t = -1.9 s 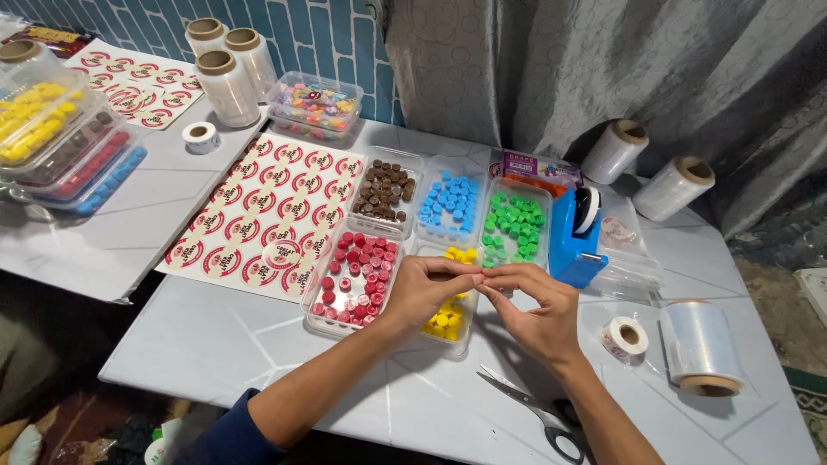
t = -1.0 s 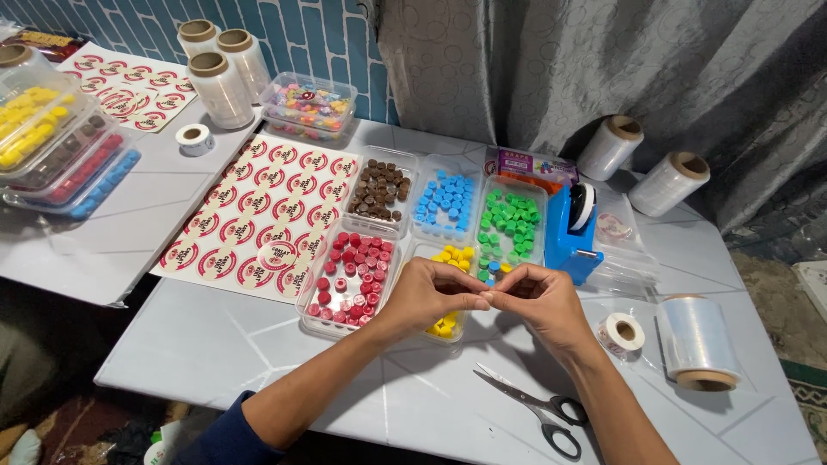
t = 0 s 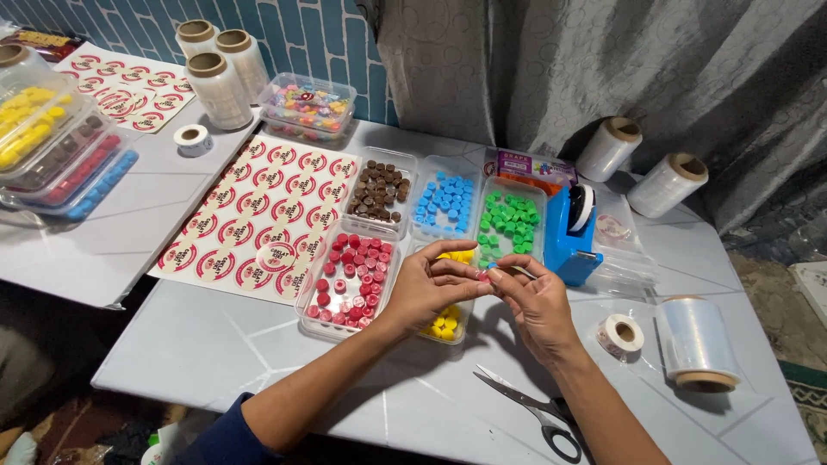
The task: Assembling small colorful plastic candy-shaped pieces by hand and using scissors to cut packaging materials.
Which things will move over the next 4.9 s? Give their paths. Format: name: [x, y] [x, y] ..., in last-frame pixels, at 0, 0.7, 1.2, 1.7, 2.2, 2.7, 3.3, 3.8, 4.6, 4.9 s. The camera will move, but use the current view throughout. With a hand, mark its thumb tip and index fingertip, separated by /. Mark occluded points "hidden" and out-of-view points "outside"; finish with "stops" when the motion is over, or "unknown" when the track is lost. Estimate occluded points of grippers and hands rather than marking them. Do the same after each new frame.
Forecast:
small red candy-shaped piece: [483, 275] [488, 301] [479, 281] hidden hidden hidden hidden hidden [480, 277] [481, 302]
left hand: [488, 294]/[475, 245] [489, 320]/[482, 251] [486, 296]/[485, 279] [477, 287]/[477, 257] [481, 276]/[481, 246] [482, 275]/[479, 253] [482, 280]/[484, 267] [481, 289]/[482, 277] [481, 285]/[480, 273] [480, 288]/[483, 280]
right hand: [495, 273]/[501, 263] [484, 304]/[474, 292] [478, 280]/[478, 282] [475, 281]/[471, 279] [494, 313]/[478, 268] [473, 280]/[474, 265] [483, 286]/[478, 272] [481, 283]/[475, 277] [489, 277]/[486, 271] [480, 306]/[479, 272]

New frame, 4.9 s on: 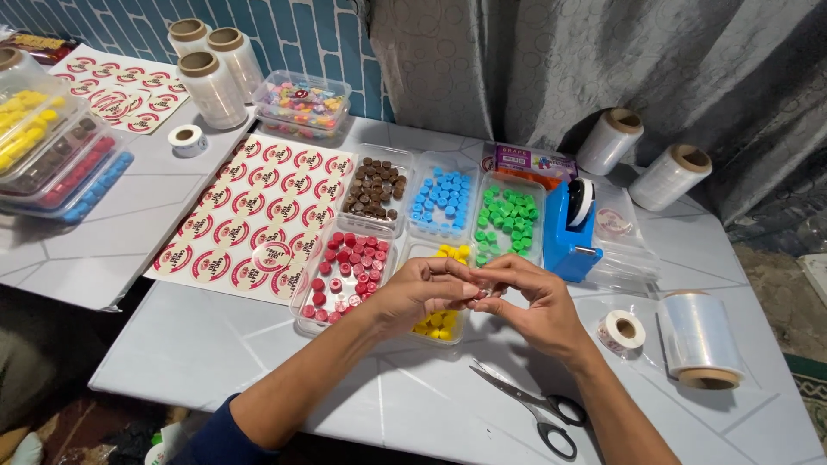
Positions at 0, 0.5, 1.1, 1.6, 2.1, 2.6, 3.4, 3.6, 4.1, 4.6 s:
small red candy-shaped piece: [474, 301] [472, 306] [474, 275] [473, 275] [472, 275] [470, 276] [472, 277] [472, 277] [478, 285] [475, 285]
left hand: [474, 286]/[478, 278] [473, 296]/[476, 280] [475, 287]/[472, 258] [468, 267]/[467, 253] [469, 263]/[471, 244] [475, 278]/[474, 246] [474, 286]/[475, 256] [472, 287]/[474, 268] [475, 298]/[479, 282] [473, 297]/[476, 280]
right hand: [473, 305]/[472, 270] [482, 292]/[481, 288] [483, 266]/[478, 275] [472, 267]/[469, 263] [490, 293]/[468, 256] [482, 279]/[475, 254] [472, 276]/[473, 265] [568, 233]/[573, 231] [581, 240]/[584, 242] [583, 239]/[587, 233]

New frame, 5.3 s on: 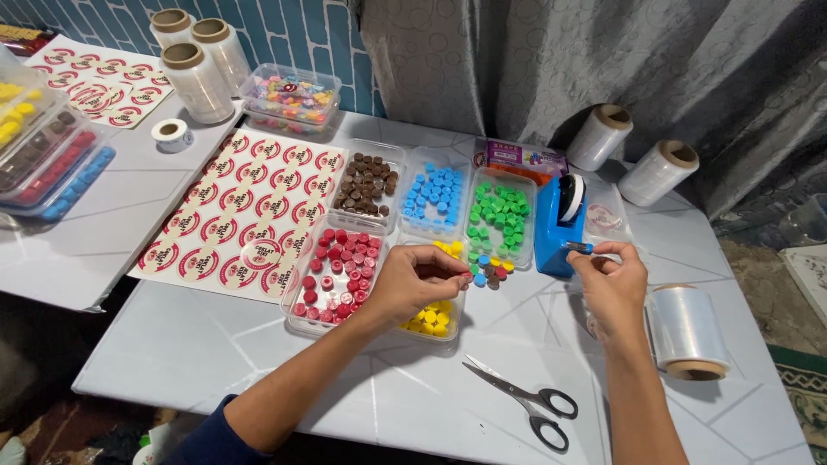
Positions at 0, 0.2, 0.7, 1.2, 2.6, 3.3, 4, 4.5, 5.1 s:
left hand: [464, 289]/[467, 272] [464, 290]/[468, 272] [466, 284]/[466, 265] [464, 277]/[462, 260] [466, 277]/[461, 260] [467, 280]/[464, 261] [471, 275]/[468, 262] [466, 269]/[466, 254] [467, 268]/[467, 247]
right hand: [570, 258]/[588, 249] [572, 259]/[591, 252] [541, 274]/[557, 268] [481, 275]/[479, 271] [459, 272]/[500, 276] [461, 270]/[496, 275] [464, 271]/[484, 266] [465, 273]/[464, 263] [481, 264]/[466, 260]

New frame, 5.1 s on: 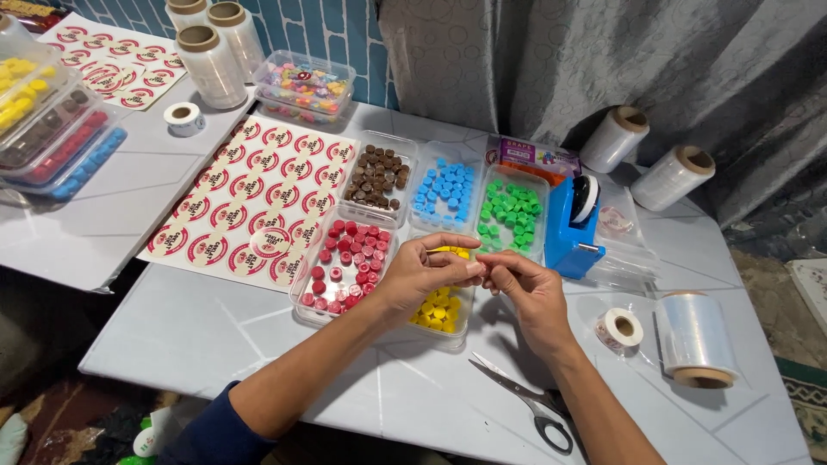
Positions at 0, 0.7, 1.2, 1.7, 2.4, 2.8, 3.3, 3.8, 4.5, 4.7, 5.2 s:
small red candy-shaped piece: [481, 270] [483, 272] [474, 276] [528, 265] [514, 282] stops
left hand: [481, 267]/[480, 246] [481, 268]/[483, 257] [474, 272]/[472, 251] [469, 255]/[466, 233] [465, 250]/[464, 230] [464, 252]/[463, 236] [473, 263]/[472, 253] [464, 264]/[460, 256] [496, 317]/[510, 301] [522, 345]/[542, 332] [542, 350]/[572, 318]
right hand: [494, 263]/[479, 259] [470, 282]/[484, 262] [467, 280]/[475, 264] [529, 270]/[530, 255] [517, 284]/[516, 274] [502, 292]/[509, 270] [503, 285]/[517, 269] [595, 234]/[605, 234] [558, 350]/[572, 331] [550, 351]/[560, 323] [554, 354]/[558, 350]

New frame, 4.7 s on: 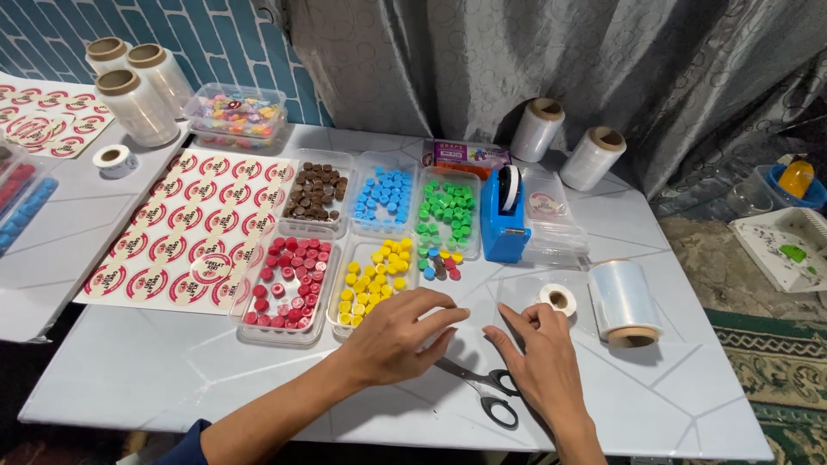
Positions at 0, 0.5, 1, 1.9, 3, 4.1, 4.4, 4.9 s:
left hand: [450, 329]/[464, 313] [482, 333]/[505, 299] [494, 331]/[494, 302] [491, 312]/[487, 299] [472, 305]/[489, 262] [510, 302]/[513, 278] [505, 303]/[506, 268] [498, 308]/[502, 267]
right hand: [489, 333]/[498, 306] [494, 336]/[499, 331] [495, 337]/[487, 320] [491, 342]/[484, 312] [502, 327]/[503, 318] [506, 325]/[507, 317] [504, 325]/[502, 319] [527, 276]/[515, 250]

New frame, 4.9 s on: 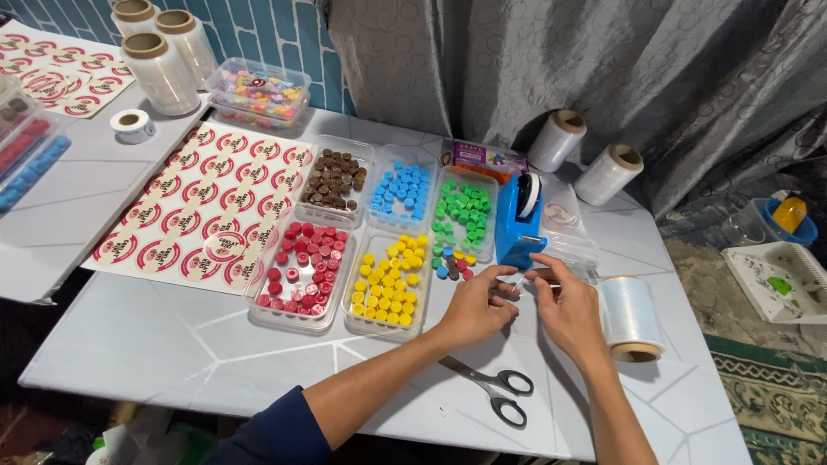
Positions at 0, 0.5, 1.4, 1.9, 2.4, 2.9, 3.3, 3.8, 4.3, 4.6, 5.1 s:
black-handled scissors: [487, 381] [487, 381] [487, 381] [487, 381] [487, 381] [487, 381] [493, 382] [505, 391] [547, 403] [569, 320] [590, 301]
small white sticker roll: [559, 311] [559, 311] [559, 311] [559, 311] [559, 311] [559, 311] [559, 311] [559, 311] [559, 311] [559, 311] [570, 291]
left hand: [510, 311]/[516, 271] [510, 312]/[514, 272] [512, 313]/[516, 271] [512, 313]/[514, 270] [508, 318]/[507, 273] [507, 309]/[517, 286] [512, 310]/[516, 278] [515, 311]/[524, 287] [520, 320]/[524, 286] [519, 319]/[522, 284] [512, 313]/[516, 277]
right hand: [541, 282]/[530, 256] [538, 278]/[526, 252] [522, 269]/[517, 254] [509, 293]/[511, 259] [506, 283]/[511, 257] [516, 280]/[520, 258] [513, 406]/[504, 382] [531, 420]/[508, 388] [565, 433]/[546, 406] [567, 350]/[576, 323] [566, 306]/[590, 298]

